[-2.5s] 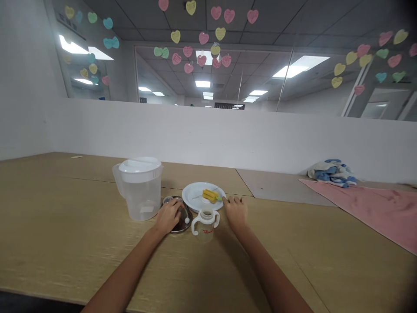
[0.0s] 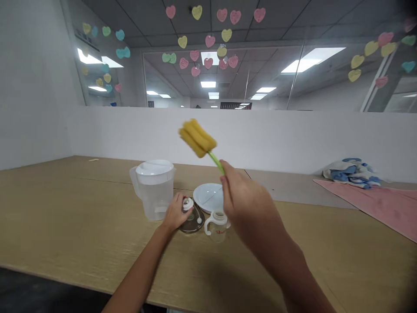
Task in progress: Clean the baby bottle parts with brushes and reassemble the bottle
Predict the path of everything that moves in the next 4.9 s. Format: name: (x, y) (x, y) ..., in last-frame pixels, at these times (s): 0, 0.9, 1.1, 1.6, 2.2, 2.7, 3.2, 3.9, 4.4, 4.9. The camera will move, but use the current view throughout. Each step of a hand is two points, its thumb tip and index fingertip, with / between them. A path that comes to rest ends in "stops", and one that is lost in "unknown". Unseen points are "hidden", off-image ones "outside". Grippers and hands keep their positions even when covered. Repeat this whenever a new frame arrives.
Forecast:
yellow sponge brush with green handle: (216, 160) (238, 183) (242, 193) (244, 208) (261, 193) (256, 230) (251, 229) (241, 228) stops
baby bottle with white handles: (218, 225) (220, 223) (218, 223) (208, 211) (195, 181) (220, 213) (221, 227) (220, 231) stops
thin wire straw brush: (211, 197) (211, 197) (211, 197) (211, 197) (211, 197) (211, 197) (211, 197) (211, 197) (211, 197) (215, 189)
right hand: (224, 179)/(219, 165) (244, 197)/(237, 187) (254, 203)/(240, 195) (265, 219)/(247, 214) (278, 211)/(263, 205) (269, 243)/(260, 234) (237, 201)/(234, 197) (215, 203)/(208, 197) (218, 209)/(210, 200) (222, 200)/(219, 201)

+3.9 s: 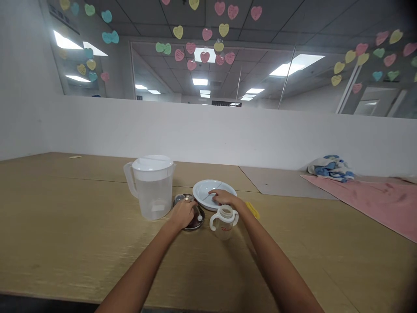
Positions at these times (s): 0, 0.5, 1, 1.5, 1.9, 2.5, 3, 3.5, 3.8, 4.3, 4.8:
thin wire straw brush: (217, 187) (217, 187) (220, 182) (224, 177) (223, 170) (231, 164) (225, 168) (220, 175) (222, 174) (220, 182) (217, 185)
clear nipple with weighted straw: (198, 211) (198, 211) (198, 211) (198, 211) (193, 217) (190, 182) (209, 201) stops
left hand: (192, 208)/(198, 207) (195, 211)/(197, 211) (195, 209)/(195, 210) (196, 208)/(195, 209) (193, 207)/(193, 212) (192, 188)/(191, 187) (210, 202)/(212, 203) (212, 203)/(215, 205) stops
right hand: (216, 200)/(209, 194) (220, 205)/(211, 196) (223, 196)/(220, 197) (225, 184)/(220, 184) (225, 178)/(219, 178) (231, 174)/(225, 174) (220, 180)/(219, 176) (217, 187)/(214, 186) (220, 186)/(215, 186) (221, 190)/(214, 194) (216, 194)/(211, 196)

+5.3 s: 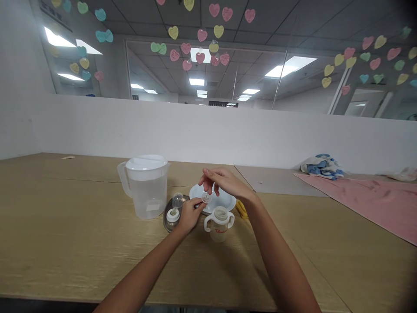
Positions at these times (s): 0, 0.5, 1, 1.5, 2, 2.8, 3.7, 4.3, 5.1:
thin wire straw brush: (208, 190) (208, 192) (207, 194) hidden hidden hidden (211, 195) (211, 190) (211, 182)
right hand: (203, 171)/(201, 187) (204, 170)/(201, 185) (204, 171)/(200, 187) (204, 174)/(200, 189) (202, 181)/(197, 193) (197, 196)/(193, 199) (206, 171)/(204, 173) (200, 187)/(202, 194) (216, 167)/(214, 174)

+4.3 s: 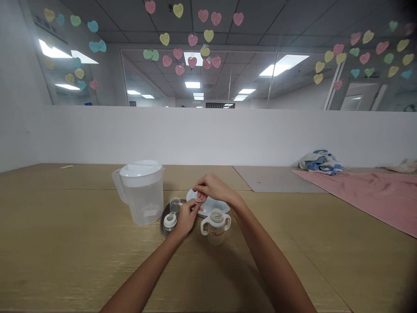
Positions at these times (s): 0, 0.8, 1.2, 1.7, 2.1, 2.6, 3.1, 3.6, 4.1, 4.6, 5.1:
baby bottle with white handles: (216, 227) (216, 227) (216, 227) (216, 227) (216, 227) (216, 227) (209, 231) (209, 228) (208, 226) (206, 230) (206, 230)
thin wire straw brush: (202, 193) (200, 185) (219, 186) (217, 196) stops
clear nipple with weighted straw: (199, 199) (204, 201) (203, 202) (203, 203) (203, 202) (215, 189) (212, 205) (223, 183) (219, 184) (215, 192) (212, 206)
white bottle collar ring: (170, 221) (170, 221) (170, 221) (170, 221) (170, 221) (170, 221) (170, 221) (170, 221) (170, 221) (170, 221) (180, 216)
left hand: (202, 203)/(204, 207) (204, 203)/(208, 203) (204, 205)/(207, 204) (204, 206)/(206, 203) (203, 206)/(207, 207) (199, 205)/(198, 195) (211, 226)/(209, 203) (216, 228)/(210, 203) (216, 227)/(208, 208) (194, 208)/(194, 205) (174, 207)/(176, 206)
right hand: (194, 190)/(197, 197) (206, 170)/(206, 176) (223, 177)/(223, 181) (229, 191)/(234, 181) (201, 207)/(198, 204) (215, 191)/(211, 193) (217, 205)/(208, 202) (220, 184)/(223, 180) (212, 187)/(216, 182) (216, 202)/(210, 190) (216, 203)/(211, 204)

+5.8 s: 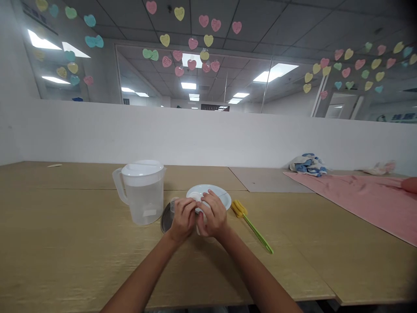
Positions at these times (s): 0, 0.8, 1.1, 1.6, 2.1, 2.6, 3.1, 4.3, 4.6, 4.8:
clear nipple with weighted straw: (209, 204) (203, 205) (205, 205) (243, 182) (213, 207) stops
white bottle collar ring: (199, 207) (204, 208) (207, 209) (241, 185) (212, 212) (211, 215) (212, 215) stops
clear bottle cap: (174, 208) (174, 208) (174, 208) (174, 208) (174, 208) (174, 208) (174, 208) (174, 208) (174, 208) (180, 198)
left hand: (193, 209)/(198, 205) (199, 209)/(201, 215) (198, 209)/(201, 215) (214, 224)/(204, 197) (213, 226)/(206, 196) (216, 225)/(207, 197) (216, 225)/(213, 207) (215, 223)/(203, 194) (210, 223)/(206, 197) (187, 199)/(186, 188)
right hand: (200, 216)/(193, 207) (206, 210)/(205, 204) (210, 205)/(207, 203) (234, 188)/(240, 180) (212, 211)/(211, 205) (219, 210)/(220, 212) (218, 217)/(218, 208) (210, 212)/(212, 201) stops

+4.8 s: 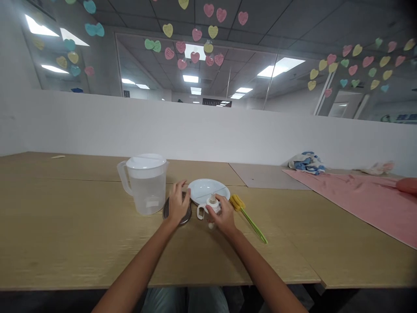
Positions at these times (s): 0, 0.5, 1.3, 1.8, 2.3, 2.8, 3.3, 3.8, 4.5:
clear bottle cap: (182, 190) (183, 184) (215, 201) (214, 203) (214, 202) (215, 200) (215, 201) (232, 190) (228, 200)
left hand: (189, 192)/(187, 181) (183, 189)/(181, 178) (210, 211)/(214, 197) (211, 210)/(214, 197) (211, 212)/(213, 196) (215, 223)/(210, 191) (215, 219)/(211, 194) (217, 220)/(213, 200) (217, 222)/(212, 200)
right hand: (208, 206)/(211, 197) (208, 208)/(213, 195) (208, 209)/(217, 191) (209, 207)/(216, 192) (208, 206)/(214, 192) (214, 205)/(218, 192) (213, 206)/(219, 192) (228, 196)/(234, 185) (225, 200)/(226, 185)

